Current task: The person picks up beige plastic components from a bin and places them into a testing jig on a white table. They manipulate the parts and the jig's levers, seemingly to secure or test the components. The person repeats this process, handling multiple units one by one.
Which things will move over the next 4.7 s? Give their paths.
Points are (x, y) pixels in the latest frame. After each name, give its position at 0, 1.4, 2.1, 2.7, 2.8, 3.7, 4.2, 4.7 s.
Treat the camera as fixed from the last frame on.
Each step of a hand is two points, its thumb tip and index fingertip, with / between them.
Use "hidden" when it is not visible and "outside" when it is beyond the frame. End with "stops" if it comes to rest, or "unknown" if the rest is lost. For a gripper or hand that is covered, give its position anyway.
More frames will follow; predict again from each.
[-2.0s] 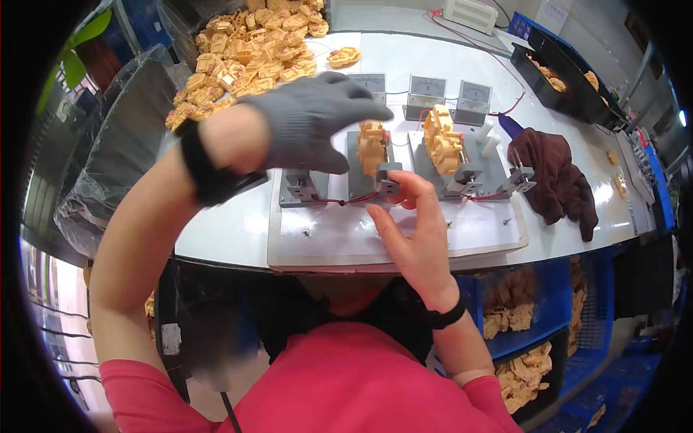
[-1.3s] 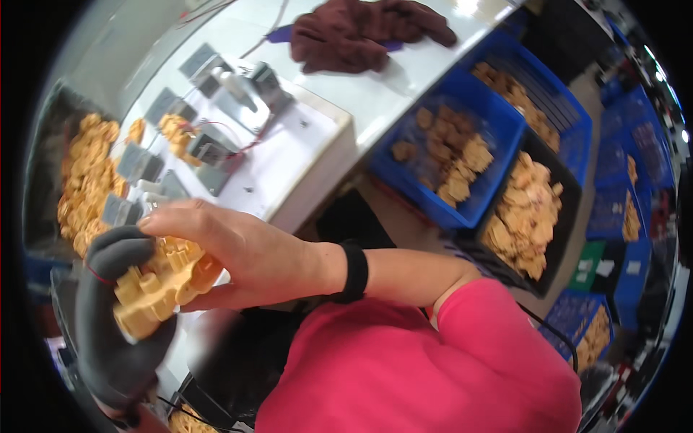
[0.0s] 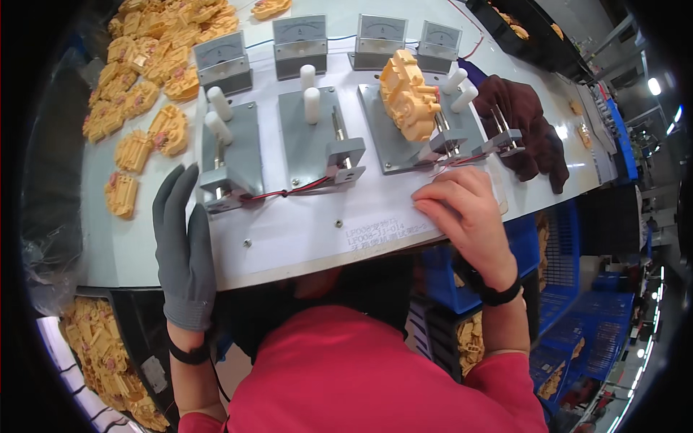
beige plastic gearbox: (408, 95) (408, 95) (408, 95) (408, 95) (408, 95) (410, 18) hidden hidden
metal jig slider: (452, 158) (452, 158) (452, 158) (452, 158) (452, 158) (449, 154) (459, 145) (464, 142)
left hand: (196, 213)/(191, 174) (181, 236)/(179, 213) (167, 210)/(163, 192) (184, 226)/(182, 202) (174, 217)/(171, 187) (371, 32)/(365, 6) unknown
right hand: (422, 207)/(426, 195) (416, 212)/(420, 200) (406, 209)/(418, 207) (428, 206)/(453, 181) (432, 200)/(462, 164) (440, 168)/(449, 148) (461, 161)/(471, 135) (473, 158)/(483, 131)

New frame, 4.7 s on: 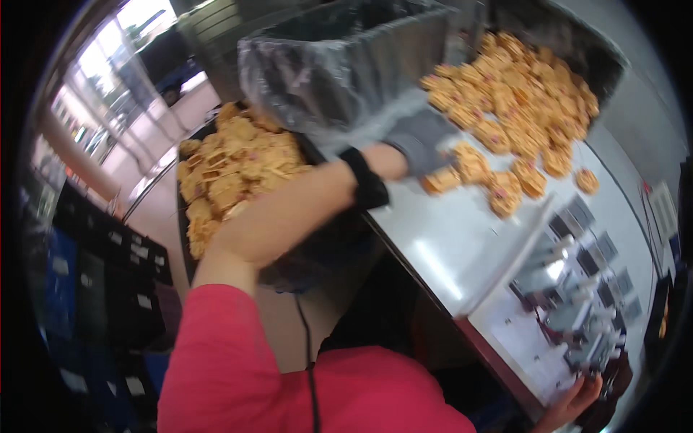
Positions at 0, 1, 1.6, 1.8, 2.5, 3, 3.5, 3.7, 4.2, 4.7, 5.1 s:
beige plastic gearbox: (441, 180) (459, 220) (466, 231) (471, 222) (450, 234) (451, 241) (453, 218) (455, 219) (477, 219) (545, 211) (564, 239)
metal jig slider: (522, 288) (522, 288) (522, 288) (522, 288) (540, 300) (540, 299) (541, 299) (541, 299) (537, 314) stops
left hand: (450, 157)/(450, 132) (443, 198)/(466, 183) (443, 212)/(468, 220) (457, 229)/(476, 212) (460, 258)/(456, 224) (461, 257)/(458, 213) (456, 240)/(457, 231) (457, 234)/(459, 226) (474, 245)/(477, 206) (532, 219)/(552, 203) (543, 246)/(573, 257)
right hand: (582, 382)/(598, 373) (533, 317)/(557, 300) (528, 320)/(552, 300) (528, 327)/(552, 304) (507, 334)/(544, 302) (508, 332)/(545, 301) (510, 331)/(548, 298) (511, 331)/(548, 298) (508, 333)/(533, 313) stops

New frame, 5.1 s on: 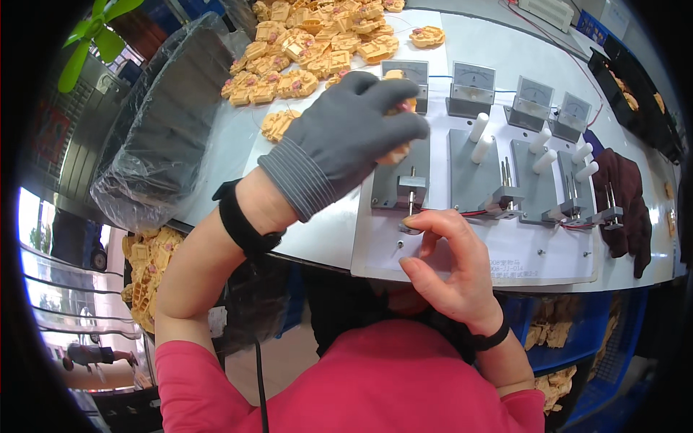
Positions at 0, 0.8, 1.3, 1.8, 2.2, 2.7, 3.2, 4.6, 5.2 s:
beige plastic gearbox: (397, 117) (399, 141) stops
beige plastic gearbox: hidden (340, 127) (310, 106) (341, 76) (412, 79) (430, 80) (468, 101) (484, 148) (484, 148)
beige plastic gearbox: (279, 126) (279, 126) (279, 126) (279, 126) (279, 126) (279, 126) (279, 126) (279, 126) (295, 113)
metal jig slider: (410, 225) (407, 205) stops
metal jig slider: (506, 211) (506, 211) (506, 211) (502, 208) (494, 209) (491, 232) (492, 228) (501, 208) (506, 206)
left hand: (380, 144)/(422, 126) (337, 149)/(347, 106) (307, 125)/(308, 89) (287, 64)/(343, 55) (404, 114)/(399, 57) (419, 106)/(426, 60) (443, 107)/(480, 93) (287, 108)/(305, 67) (299, 125)/(291, 109)
right hand: (404, 265)/(410, 222) (416, 246)/(429, 220) (413, 252)/(424, 230) (497, 233)/(517, 205) (489, 232)/(505, 203) (481, 247)/(498, 225) (480, 247)/(499, 222) (501, 234)/(525, 201) (507, 234)/(523, 205)

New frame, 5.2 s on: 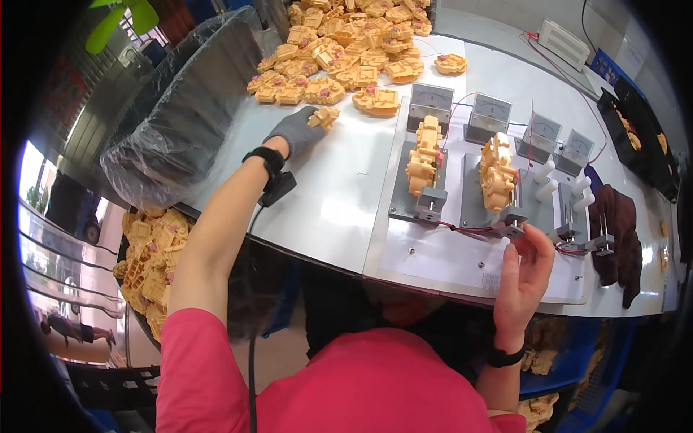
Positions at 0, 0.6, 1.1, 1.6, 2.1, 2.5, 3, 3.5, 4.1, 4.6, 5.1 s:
beige plastic gearbox: (322, 118) (400, 85) (516, 98) (553, 166) (553, 190) stops
left hand: (324, 131)/(318, 114) (369, 46)/(393, 75) (510, 64)/(504, 94) (574, 172)/(547, 146) (573, 190)/(572, 155) (273, 93)/(307, 74) (275, 173)/(286, 159) (287, 190)/(298, 177) (286, 187)/(301, 175) (280, 187)/(296, 173) (280, 189)/(296, 174)
right hand: (508, 254)/(525, 229) (549, 253)/(569, 235) (546, 247)/(561, 233) (545, 253)/(558, 249) (550, 252)/(571, 237) (554, 254)/(570, 242) (557, 254)/(573, 242) (573, 254)/(579, 239) (569, 279)/(568, 275) (540, 284)/(546, 273) (540, 281)/(543, 275)

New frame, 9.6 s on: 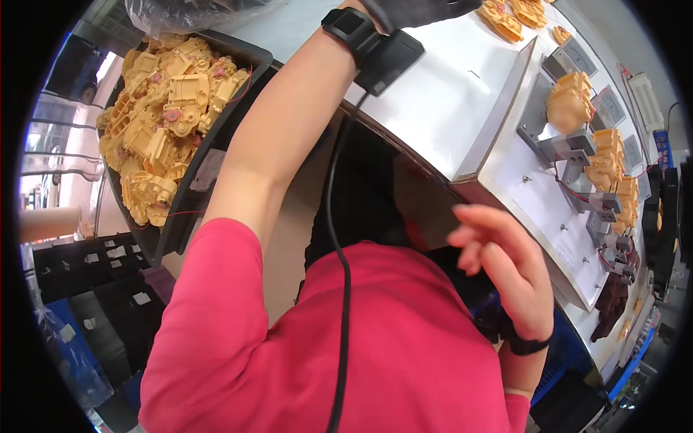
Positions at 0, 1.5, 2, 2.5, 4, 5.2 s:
left hand: outside (410, 53)/(428, 45) (414, 53)/(424, 41) (404, 54)/(416, 46) (462, 101)/(469, 95) (503, 180)/(514, 171)
right hand: (482, 246)/(463, 211) (622, 300)/(619, 283) (623, 298)/(619, 282) (620, 304)/(616, 285) (581, 265)/(587, 260) (549, 235)/(561, 228)

